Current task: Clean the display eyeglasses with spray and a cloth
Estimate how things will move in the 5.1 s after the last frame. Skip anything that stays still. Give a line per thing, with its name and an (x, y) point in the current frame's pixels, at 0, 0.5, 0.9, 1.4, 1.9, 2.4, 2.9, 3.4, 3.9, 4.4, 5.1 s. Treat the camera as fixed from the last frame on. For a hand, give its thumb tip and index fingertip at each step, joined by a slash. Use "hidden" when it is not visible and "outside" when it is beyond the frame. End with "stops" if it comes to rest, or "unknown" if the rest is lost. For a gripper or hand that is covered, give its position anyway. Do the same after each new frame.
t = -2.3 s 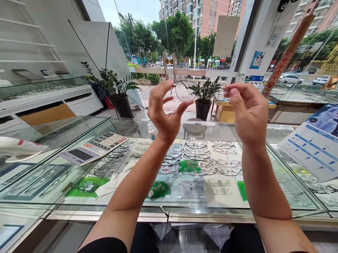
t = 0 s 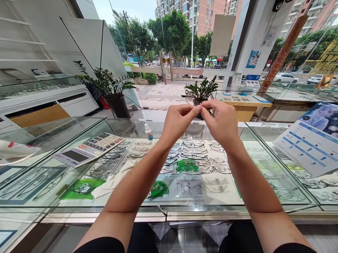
black round-frame eyeglasses: (199, 107) (206, 114) (226, 144) (229, 148) hidden hidden hidden hidden hidden hidden hidden
thin metal-frame eyeglasses: hidden hidden hidden hidden hidden hidden (212, 132) (184, 129) (187, 135) (188, 134) (190, 135)
left hand: (209, 106)/(202, 115) (204, 113)/(200, 118) (221, 141)/(219, 142) (224, 152)/(223, 152) (223, 151)/(222, 150) (221, 148)/(222, 148) (218, 129)/(213, 130) (185, 131)/(181, 132) (188, 137)/(185, 137) (189, 138)/(187, 138) (193, 141)/(190, 142)
right hand: (200, 108)/(197, 110) (213, 109)/(215, 116) (243, 123)/(257, 133) (239, 127)/(249, 132) (238, 127)/(248, 133) (239, 126)/(249, 132) (240, 124)/(250, 132) (216, 131)/(231, 138) (186, 139)/(191, 140) (189, 138)/(193, 141) (193, 136)/(206, 127)

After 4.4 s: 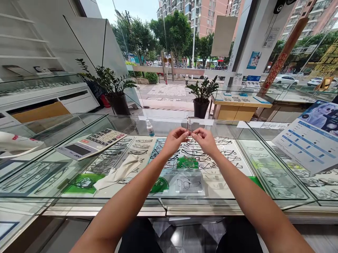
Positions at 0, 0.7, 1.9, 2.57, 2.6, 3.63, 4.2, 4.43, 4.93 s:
thin metal-frame eyeglasses: (189, 129) (192, 131) (185, 127) (190, 130) (190, 130) (197, 128) (195, 128) (187, 132) (184, 135)
small spray bottle: (150, 129) (150, 129) (150, 129) (150, 129) (150, 129) (149, 128) (168, 132) (175, 136) (174, 137)
left hand: (190, 133)/(188, 134) (194, 136)/(191, 138) (186, 128)/(183, 130) (191, 134)/(189, 136) (191, 134)/(189, 136) (158, 126)/(154, 125) (156, 115)/(171, 135) (177, 126)/(177, 141) (180, 127)/(177, 139)
right hand: (190, 134)/(193, 137) (194, 132)/(207, 123) (203, 136)/(201, 127) (188, 138)/(186, 135) (188, 138)/(187, 135) (196, 131)/(192, 133) (192, 132)/(191, 136) (187, 137)/(186, 142) (184, 140)/(183, 145)

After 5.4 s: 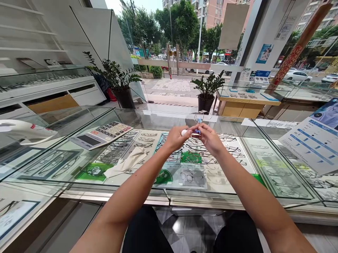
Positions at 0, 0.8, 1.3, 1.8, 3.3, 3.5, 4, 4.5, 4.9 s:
thin metal-frame eyeglasses: (199, 125) (200, 126) (201, 126) (201, 127) (203, 126) (205, 123) (204, 124) (204, 124) (200, 127)
small spray bottle: (183, 134) (160, 119) (154, 121) (158, 124) stops
beige cleaning cloth: (126, 163) (126, 163) (126, 163) (126, 163) (172, 134) (184, 128) (189, 133) (189, 138) (187, 144)
left hand: (194, 130)/(184, 138) (165, 118)/(163, 117) (159, 124)/(157, 120) (158, 123)/(146, 115) (172, 112)/(177, 118) (185, 110)/(186, 117) (192, 128)/(193, 120) (189, 118)/(187, 126) (196, 125)/(186, 128)
right hand: (198, 126)/(195, 129) (200, 125)/(198, 128) (200, 125)/(198, 128) (200, 125)/(198, 128) (203, 125)/(200, 126) (205, 123)/(202, 125) (205, 123)/(203, 125) (207, 123)/(204, 125) (200, 129)/(195, 130)

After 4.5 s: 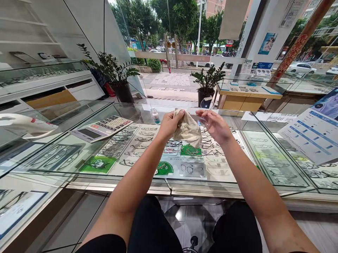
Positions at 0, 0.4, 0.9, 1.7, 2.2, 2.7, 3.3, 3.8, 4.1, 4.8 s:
beige cleaning cloth: (187, 129) (186, 134) (189, 134) (184, 126) (184, 124) (182, 122) (180, 121) (190, 133) (192, 133) (196, 134)
left hand: (187, 110)/(186, 119) (194, 116)/(185, 120) (194, 119)/(186, 122) (186, 111)/(182, 116) (185, 109)/(179, 112) (182, 107)/(178, 110) (176, 102)/(174, 110) (193, 115)/(184, 122) (196, 119)/(185, 124) (202, 128)/(198, 130)
right hand: (206, 114)/(203, 117) (198, 120)/(194, 121) (197, 119)/(194, 122) (202, 116)/(199, 119) (205, 113)/(201, 116) (206, 111)/(203, 114) (207, 111)/(204, 113) (197, 118)/(195, 122) stops

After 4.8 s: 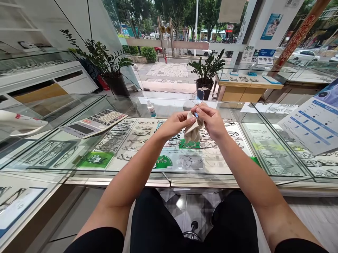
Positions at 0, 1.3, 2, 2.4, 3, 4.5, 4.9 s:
thin metal-frame eyeglasses: (199, 107) (165, 82) (163, 82) (165, 83) (168, 86) hidden hidden
rose-gold wire-frame eyeglasses: hidden (198, 132) (194, 123) (192, 115) (192, 114) (176, 107) (177, 107)
beige cleaning cloth: (193, 127) (176, 106) (174, 107) (176, 110) (179, 110) (182, 119) (182, 117)
left hand: (199, 121)/(195, 123) (173, 92)/(173, 98) (171, 93)/(171, 98) (173, 95)/(173, 100) (179, 100)/(177, 101) (192, 113)/(190, 117) (195, 116)/(188, 115)
right hand: (196, 109)/(191, 113) (200, 137)/(199, 137) (199, 122)/(197, 131) (197, 119)/(194, 124) (197, 117)/(193, 120) (184, 117)/(178, 115) (186, 117)/(178, 115)

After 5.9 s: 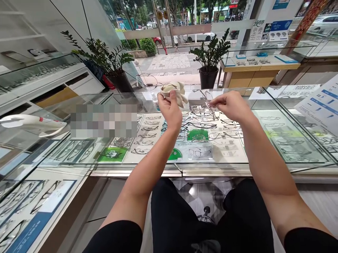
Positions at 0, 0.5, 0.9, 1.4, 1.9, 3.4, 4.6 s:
thin metal-frame eyeglasses: (153, 87) (148, 85) (147, 84) (150, 83) (153, 81) (208, 89) (198, 99)
rose-gold wire-frame eyeglasses: (208, 105) (202, 110) (200, 110) (200, 110) (200, 110) hidden hidden
beige cleaning cloth: (175, 93) (169, 91) (170, 91) (173, 92) (176, 94) (203, 112) (194, 107)
left hand: (174, 85)/(171, 91) (164, 84)/(165, 88) (165, 83)/(167, 88) (168, 81)/(167, 89) (171, 82)/(171, 89) (195, 92)/(199, 107) (199, 97)/(197, 96)
right hand: (213, 105)/(208, 106) (211, 109)/(209, 112) (207, 127)/(206, 130) (206, 129)/(205, 131) (211, 137)/(208, 140) (207, 89)/(205, 95) (199, 105)/(195, 111)

